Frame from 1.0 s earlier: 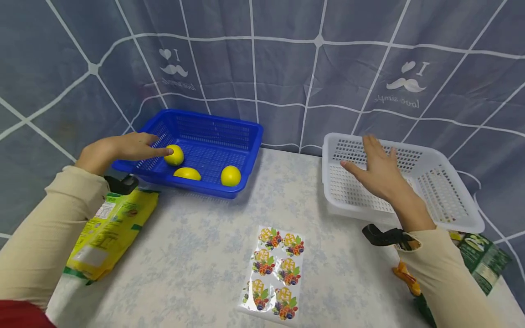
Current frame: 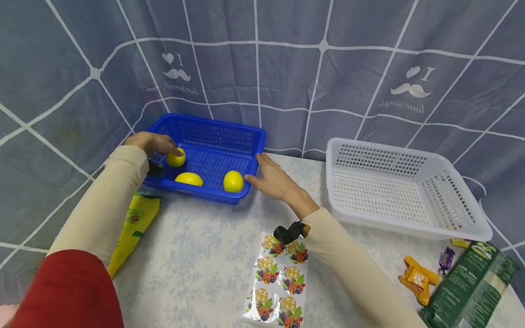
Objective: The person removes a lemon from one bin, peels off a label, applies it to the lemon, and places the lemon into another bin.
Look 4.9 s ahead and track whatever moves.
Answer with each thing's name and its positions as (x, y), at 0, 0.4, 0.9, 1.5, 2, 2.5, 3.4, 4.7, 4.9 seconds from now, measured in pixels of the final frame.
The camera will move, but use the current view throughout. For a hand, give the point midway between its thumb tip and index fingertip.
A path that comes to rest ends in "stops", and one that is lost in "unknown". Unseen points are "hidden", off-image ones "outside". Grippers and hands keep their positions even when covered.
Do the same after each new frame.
yellow lemon: (176, 158) (180, 152) (183, 154) (183, 139) (226, 137) (271, 161) (284, 226) (232, 302) (241, 288)
left hand: (174, 151) (179, 150) (180, 152) (182, 138) (223, 136) (271, 159) (291, 181) (236, 306) (243, 290)

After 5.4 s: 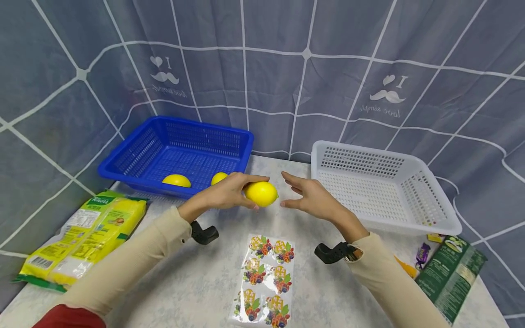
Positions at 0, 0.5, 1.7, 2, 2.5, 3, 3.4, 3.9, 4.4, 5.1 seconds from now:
yellow lemon: (262, 193) (272, 184) (278, 202) (278, 202) (280, 203) stops
sheet of fruit stickers: (266, 280) (266, 280) (266, 280) (266, 280) (273, 268) (281, 237) (285, 235) (282, 246) (269, 280) (273, 282)
round fruit sticker: (261, 245) (261, 245) (261, 245) (261, 245) (264, 234) (266, 213) (269, 210) (269, 203) (268, 205) (265, 211)
round fruit sticker: (283, 251) (283, 251) (283, 251) (283, 251) (289, 239) (295, 215) (299, 213) (295, 219) (282, 245) (286, 251)
left hand: (261, 193) (273, 184) (277, 202) (278, 202) (279, 200) (268, 205) (268, 199) (265, 194) (266, 195) (267, 201)
right hand: (277, 187) (276, 182) (292, 214) (282, 247) (286, 238) (297, 221) (301, 217) (294, 224) (283, 248) (281, 206)

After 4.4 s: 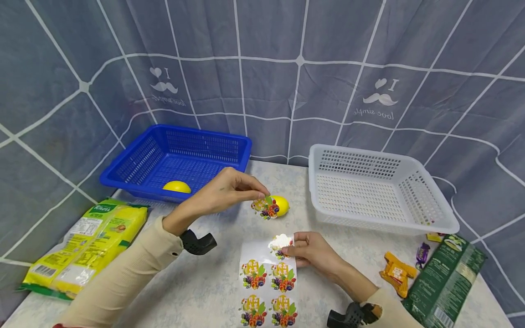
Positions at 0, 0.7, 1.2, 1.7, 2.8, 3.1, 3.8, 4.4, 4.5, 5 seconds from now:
yellow lemon: (279, 206) (279, 206) (276, 210) (274, 219) (277, 220) (278, 220) (282, 218) (286, 215) (286, 215) (290, 210)
round fruit sticker: (265, 207) (263, 213) (262, 216) (268, 221) (270, 223) (272, 223) (283, 215) stops
left hand: (263, 197) (264, 203) (266, 206) (274, 211) (279, 214) (280, 214) (278, 211) (280, 213) stops
right hand: (282, 250) (279, 209) (267, 214) (264, 224) (268, 217) (269, 218) (274, 221) (274, 214) (273, 214) (277, 211)

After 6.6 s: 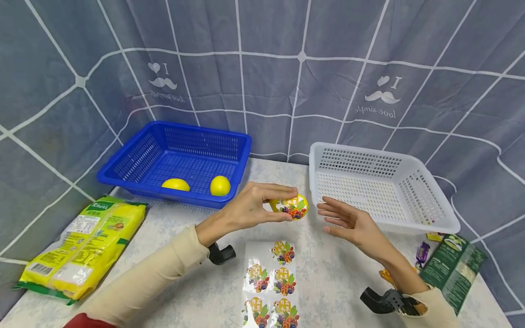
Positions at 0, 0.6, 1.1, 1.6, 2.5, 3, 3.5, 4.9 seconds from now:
yellow lemon: (290, 206) (293, 197) (333, 190) (343, 201) (341, 207) (336, 208) stops
round fruit sticker: (293, 207) (296, 198) (338, 190) (348, 200) (346, 208) (340, 206) stops
left hand: (291, 209) (296, 200) (338, 191) (348, 202) (345, 201) (322, 209) (270, 201) (173, 183)
right hand: (322, 212) (441, 207) (454, 210) (453, 210) (454, 211) (454, 211) (450, 204) (232, 186)

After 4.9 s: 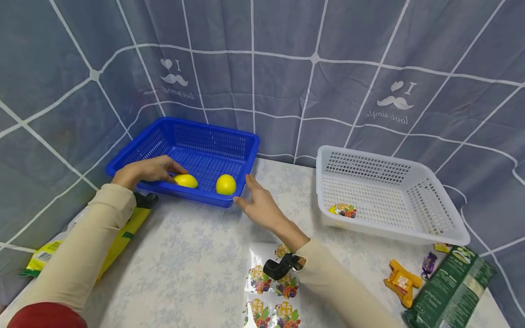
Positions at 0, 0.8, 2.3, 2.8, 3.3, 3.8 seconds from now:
yellow lemon: (185, 181) (186, 166) (260, 179) (281, 190) (285, 202) (286, 206)
left hand: (180, 179) (185, 164) (258, 176) (278, 187) (283, 200) (283, 204)
right hand: (238, 185) (238, 187) (265, 180) (280, 187) (284, 201) (285, 205)

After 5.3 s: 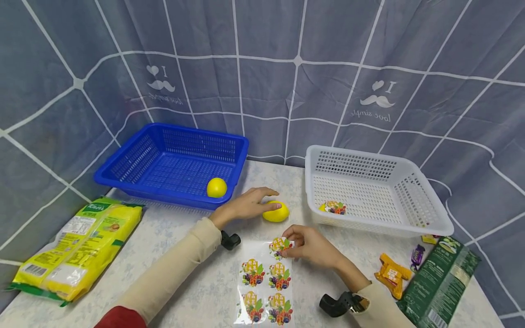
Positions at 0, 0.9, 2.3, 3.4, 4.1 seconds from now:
yellow lemon: (276, 212) (276, 212) (276, 212) (276, 211) (270, 225)
sheet of fruit stickers: (266, 278) (266, 253) (272, 283) stops
round fruit sticker: (281, 247) (278, 221) (271, 213) (265, 213) (269, 220)
left hand: (277, 201) (275, 213) (265, 206) (265, 206) (272, 213)
right hand: (279, 248) (279, 227) (286, 262) (273, 211) (267, 224)

